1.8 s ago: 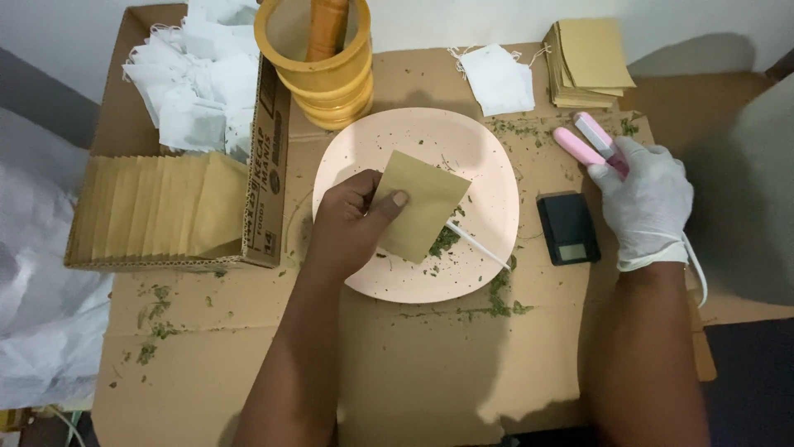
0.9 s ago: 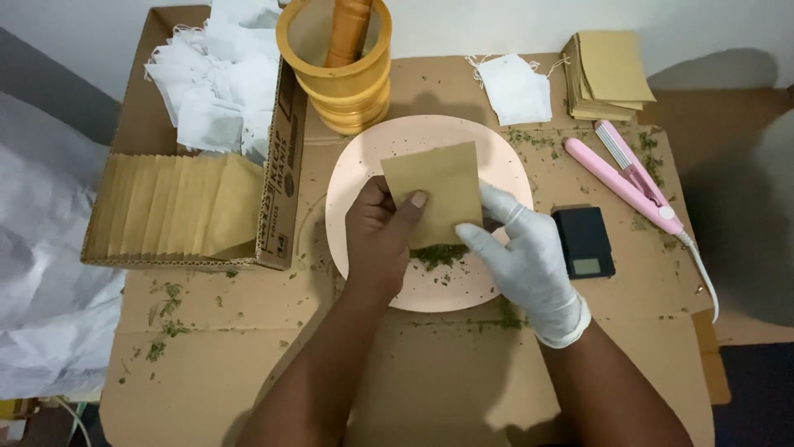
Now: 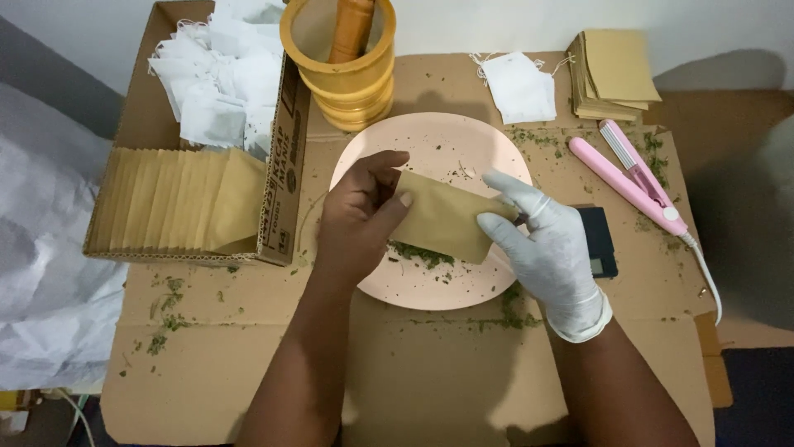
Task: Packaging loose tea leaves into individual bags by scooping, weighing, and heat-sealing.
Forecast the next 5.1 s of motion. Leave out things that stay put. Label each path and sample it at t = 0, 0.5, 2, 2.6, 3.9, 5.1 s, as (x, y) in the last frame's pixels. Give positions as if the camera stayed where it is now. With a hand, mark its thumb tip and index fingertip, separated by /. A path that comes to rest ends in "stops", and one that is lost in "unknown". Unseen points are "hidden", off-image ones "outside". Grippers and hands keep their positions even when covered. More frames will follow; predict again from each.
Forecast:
brown paper envelope: (447, 219) (446, 213) (161, 176) (215, 199) hidden hidden
left hand: (402, 196)/(401, 161) (398, 193)/(396, 170) (119, 200)/(109, 202) (192, 227)/(195, 239) (241, 181)/(253, 158) (254, 189)/(265, 159)
right hand: (484, 223)/(493, 174) (487, 216)/(500, 167) (505, 196)/(509, 159) (505, 200)/(507, 163) (514, 197)/(517, 159) (518, 198)/(521, 159)

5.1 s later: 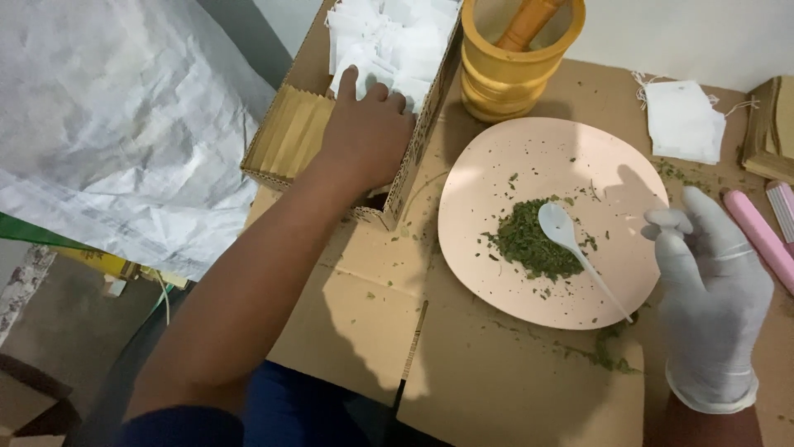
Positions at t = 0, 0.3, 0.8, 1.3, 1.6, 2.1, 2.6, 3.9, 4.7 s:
filled white tea bag: hidden hidden hidden hidden hidden hidden hidden (410, 42) (561, 162)
left hand: (385, 150)/(401, 124) (384, 147)/(398, 124) (393, 144)/(415, 113) (480, 182)/(475, 139) (515, 200)/(518, 173) (378, 46)/(375, 29) (345, 58)/(361, 61) (421, 46)/(428, 43) (544, 173)/(537, 139)
right hand: (670, 233)/(687, 193) (671, 233)/(689, 193) (669, 230)/(686, 193) (662, 232)/(679, 194) (659, 229)/(669, 197) (532, 181)/(533, 143) (521, 211)/(518, 181) (537, 202)/(540, 171) (571, 186)/(571, 171)

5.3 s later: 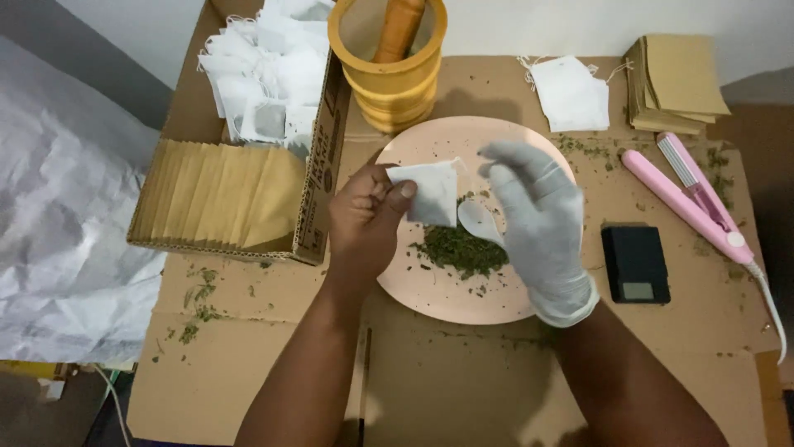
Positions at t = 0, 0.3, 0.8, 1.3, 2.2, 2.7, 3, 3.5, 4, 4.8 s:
left hand: (411, 180)/(405, 196) (407, 184)/(397, 194) (405, 185)/(398, 174) (407, 182)/(405, 176) (405, 182)/(392, 185) (405, 183)/(399, 177) stops
right hand: (499, 164)/(488, 144) (591, 136)/(582, 111) (648, 266)/(681, 228) (605, 271)/(664, 228) (671, 284)/(694, 240) (690, 275)/(703, 238) (599, 287)/(680, 226) (603, 285)/(677, 227) (602, 286)/(672, 231) (646, 285)/(695, 232)

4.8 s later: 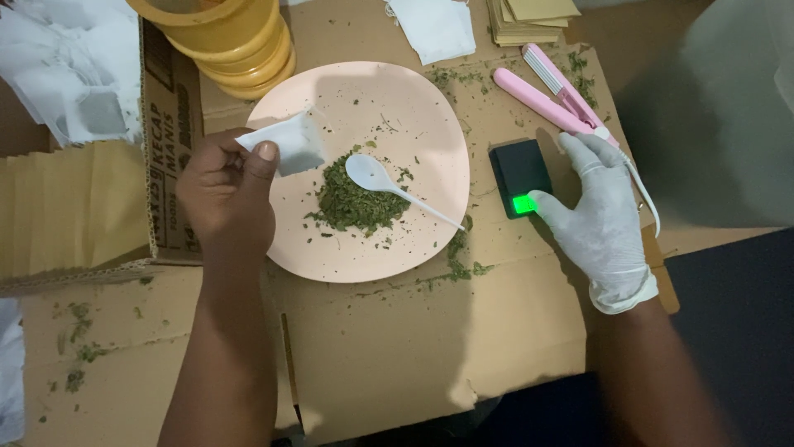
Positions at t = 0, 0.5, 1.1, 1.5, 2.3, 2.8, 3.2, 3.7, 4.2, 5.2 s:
black digital pocket scale: (521, 178) (522, 178) (521, 179) (521, 180) (520, 183) (520, 184) (520, 185) (514, 186) (539, 183) (532, 182)
right hand: (532, 194)/(561, 133) (534, 189)/(556, 136) (522, 204)/(545, 142) (524, 199)/(548, 141) (527, 195)/(541, 145) (547, 184)/(545, 144) (504, 171)/(527, 124) (493, 157)/(518, 153) (523, 175)/(546, 142) (521, 155)/(526, 164)

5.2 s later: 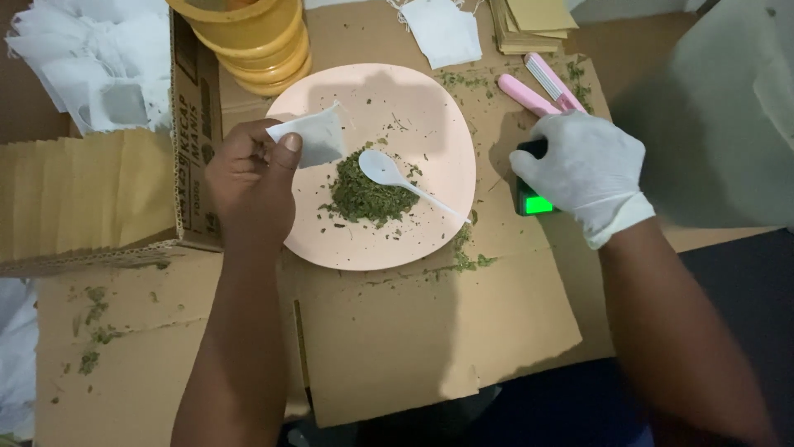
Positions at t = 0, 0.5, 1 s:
black digital pocket scale: (536, 179) (527, 182) (562, 155)
right hand: (526, 153)/(530, 162) (511, 159)/(529, 146) (572, 171)/(592, 150)

